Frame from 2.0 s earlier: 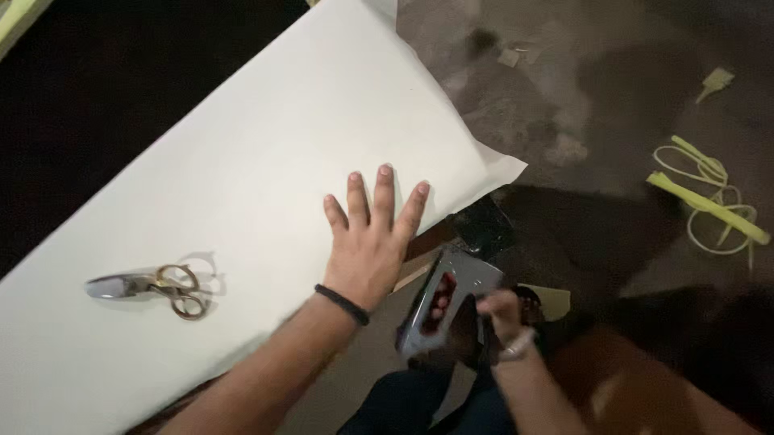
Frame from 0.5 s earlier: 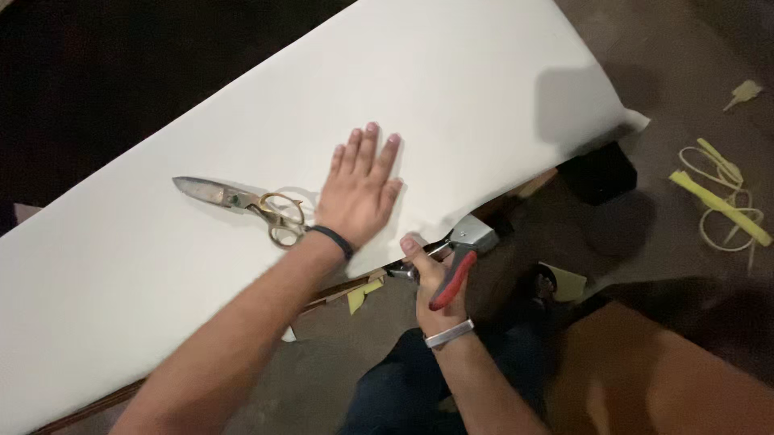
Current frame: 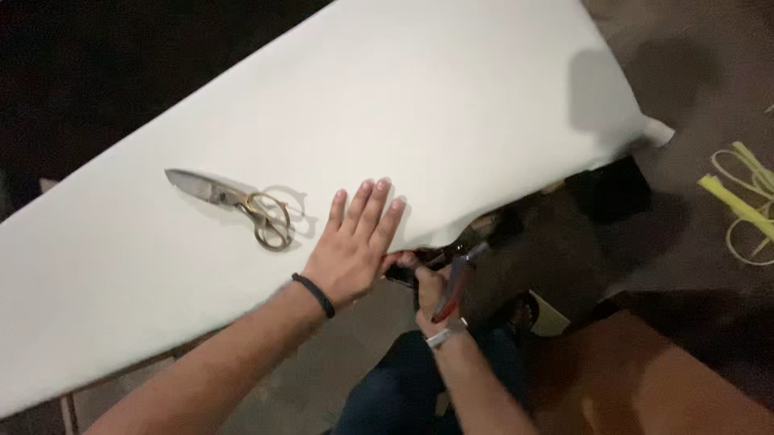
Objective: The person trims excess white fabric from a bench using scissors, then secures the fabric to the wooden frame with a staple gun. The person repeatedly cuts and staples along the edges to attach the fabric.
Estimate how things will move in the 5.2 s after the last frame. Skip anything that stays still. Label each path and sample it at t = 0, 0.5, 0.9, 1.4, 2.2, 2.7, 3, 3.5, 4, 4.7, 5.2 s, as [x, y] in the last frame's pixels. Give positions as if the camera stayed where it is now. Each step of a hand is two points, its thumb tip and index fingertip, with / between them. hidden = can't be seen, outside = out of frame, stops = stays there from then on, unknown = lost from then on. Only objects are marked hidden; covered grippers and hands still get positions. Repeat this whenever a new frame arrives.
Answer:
silver staple gun with red and black handle: [445, 268] [447, 293] [412, 311] [422, 310] [433, 288] [416, 288] [411, 300] [413, 305] [404, 309] [524, 271] [558, 246]
left hand: [401, 252]/[399, 195] [373, 236]/[391, 194] [386, 239]/[406, 199] [391, 247]/[412, 203] [392, 277]/[393, 218] [384, 284]/[407, 235] [392, 291]/[417, 241] [380, 269]/[420, 236] [350, 279]/[384, 205] [504, 183]/[499, 124] [521, 218]/[547, 165]
right hand: [407, 260]/[419, 248] [430, 329]/[425, 288] [444, 285]/[414, 300] [439, 274]/[434, 304] [430, 314]/[430, 302] [414, 303]/[421, 293] [415, 322]/[433, 287] [416, 336]/[429, 290] [408, 338]/[418, 298] [512, 299]/[514, 274] [507, 226]/[530, 215]

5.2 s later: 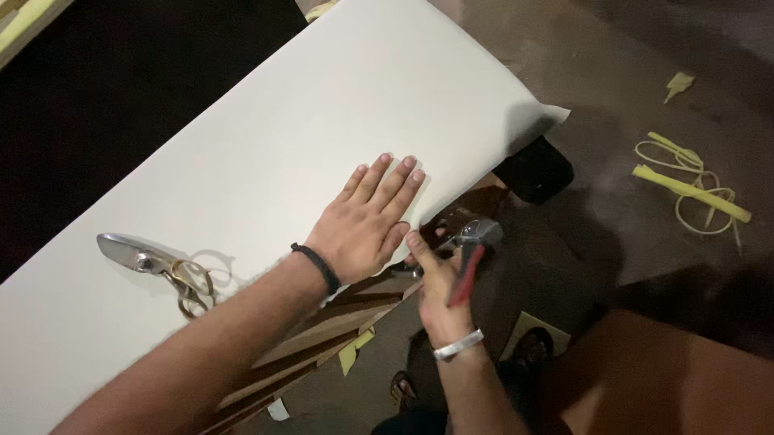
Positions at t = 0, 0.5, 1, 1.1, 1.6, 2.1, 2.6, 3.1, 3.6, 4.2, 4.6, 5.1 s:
silver staple gun with red and black handle: [462, 248] [470, 258] [476, 292] [460, 301] [442, 304] [435, 317] [418, 321] [424, 307] [433, 289] [426, 292] [417, 300] [489, 289]
left hand: [408, 224]/[417, 171] [436, 244]/[443, 174] [407, 234]/[422, 184] [403, 236]/[418, 186] [405, 241]/[415, 191] [387, 275]/[379, 208] [377, 263]/[386, 210] [384, 280]/[399, 210] [370, 266]/[406, 215] [376, 273]/[406, 213] [359, 244]/[363, 216] [459, 207]/[453, 157]
right hand: [407, 238]/[433, 225] [431, 236]/[418, 243] [463, 332]/[453, 293] [482, 328]/[451, 299] [450, 258]/[427, 279] [462, 307]/[435, 305] [445, 286]/[416, 296] [435, 314]/[421, 303] [432, 307]/[425, 289] [426, 310]/[423, 293] [419, 320]/[429, 280] [477, 321]/[474, 290]

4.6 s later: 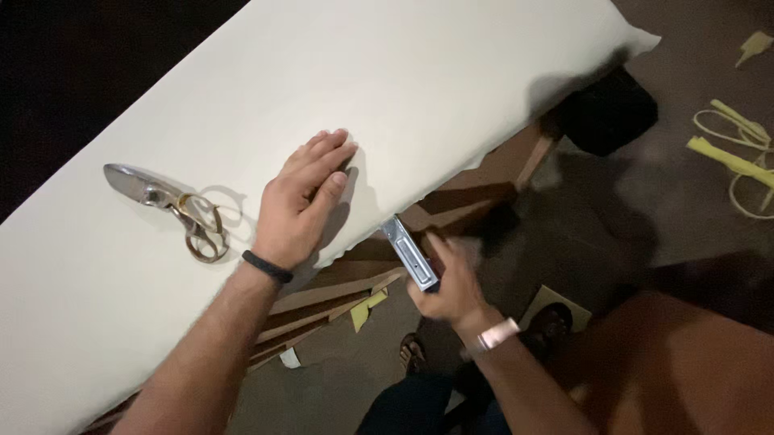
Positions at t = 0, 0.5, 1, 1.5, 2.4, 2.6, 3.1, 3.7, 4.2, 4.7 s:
silver staple gun with red and black handle: [411, 255] [496, 247] [504, 208] [507, 233] [509, 234] [514, 239] [545, 326] [474, 267] [443, 249] [512, 239]
left hand: [340, 178]/[348, 146] [464, 140]/[464, 75] [463, 183]/[510, 107] [444, 166]/[500, 104] [452, 170]/[503, 111] [459, 166]/[509, 101] [395, 167]/[378, 118] [388, 182]/[370, 136] [378, 183]/[359, 140] [413, 184]/[391, 132]
right hand: [412, 276]/[426, 234] [476, 282]/[476, 247] [505, 243]/[500, 217] [514, 263]/[490, 234] [513, 190]/[514, 224] [527, 201]/[521, 237] [552, 284]/[536, 313] [481, 302]/[490, 258] [439, 263]/[435, 249] [479, 260]/[500, 218]

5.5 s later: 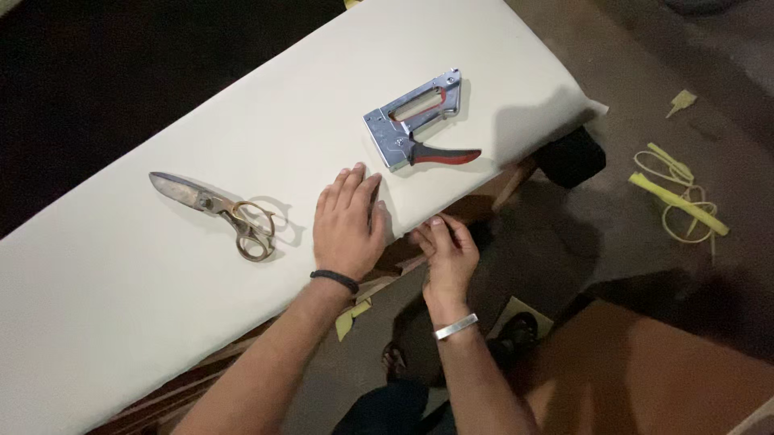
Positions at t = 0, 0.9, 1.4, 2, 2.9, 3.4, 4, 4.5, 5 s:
large scissors with brass handles: [220, 208] [220, 208] [224, 199] [321, 225] [430, 317] [421, 306] [395, 289] [431, 314] [413, 303]
left hand: [377, 206]/[372, 175] [387, 208]/[380, 177] [394, 202]/[391, 172] [404, 213]/[401, 180] [396, 212]/[397, 183] [392, 210]/[401, 191] [371, 214]/[387, 209] [377, 213]/[393, 212] [382, 215]/[397, 214]
right hand: [436, 221]/[433, 218] [411, 171]/[414, 146] [268, 221]/[273, 210] [358, 279]/[380, 269] [448, 341]/[416, 365] [442, 324]/[407, 346] [363, 295]/[364, 318] [407, 318]/[402, 338] [386, 313]/[383, 334]

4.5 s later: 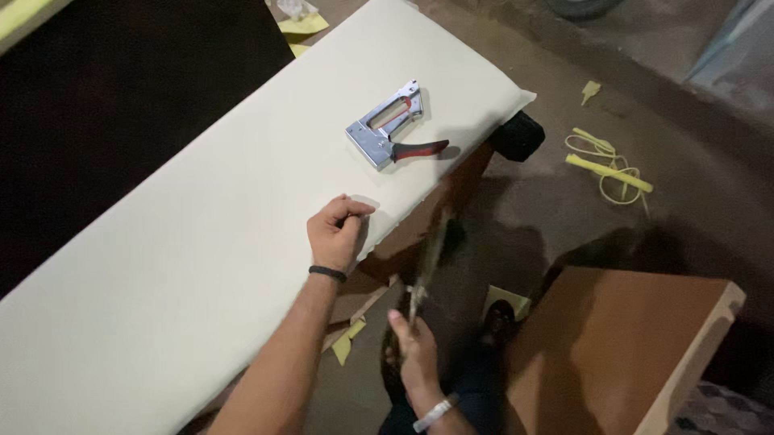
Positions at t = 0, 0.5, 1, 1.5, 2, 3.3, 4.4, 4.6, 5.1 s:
large scissors with brass handles: [418, 296] [401, 288] [410, 274] [406, 279] [459, 286] [541, 23] outside outside [371, 28]
left hand: [354, 215]/[368, 212] [358, 216]/[372, 212] [362, 214]/[375, 209] [360, 219]/[375, 213] [365, 215]/[375, 208] [488, 60]/[444, 35] [416, 28]/[415, 46] [399, 36]/[401, 50] [405, 39]/[402, 42]
right hand: [397, 308]/[396, 329] [377, 307]/[378, 329] [419, 281]/[407, 306] [414, 293]/[398, 320] [443, 313]/[450, 341] [545, 74]/[567, 84] outside outside outside/[359, 11]

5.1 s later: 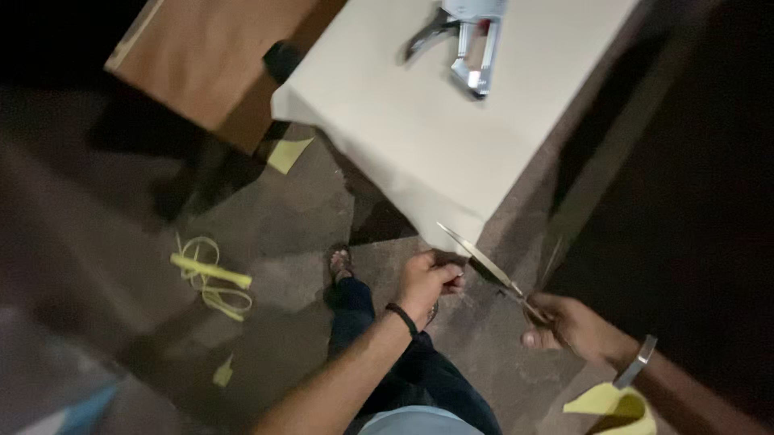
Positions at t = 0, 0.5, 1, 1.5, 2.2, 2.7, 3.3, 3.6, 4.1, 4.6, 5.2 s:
silver staple gun with red and black handle: [469, 36] [469, 36] [469, 36] [469, 36] [469, 36] [469, 36] [470, 36] [557, 118] [377, 303] [387, 242] [377, 222]
large scissors with brass handles: [508, 286] [475, 252] [436, 222] [387, 185] [405, 177] [412, 111] [409, 112] [441, 93] stops
left hand: [458, 263]/[461, 264] [460, 264]/[459, 270] [450, 275]/[452, 274] [443, 311]/[438, 304] [322, 132]/[331, 135] [330, 163]/[327, 180] [408, 137]/[421, 125] [437, 103]/[444, 98] [422, 219]/[465, 214] [402, 203]/[430, 219] [389, 195]/[431, 219]
right hand: [521, 335]/[532, 329] [495, 297]/[510, 297] [454, 257]/[472, 261] [411, 221]/[436, 224] [430, 220]/[439, 230] [426, 168]/[450, 160] [422, 76]/[497, 52] [539, 120]/[545, 137] [341, 296]/[389, 297] [371, 245]/[394, 239] [366, 227]/[381, 228]

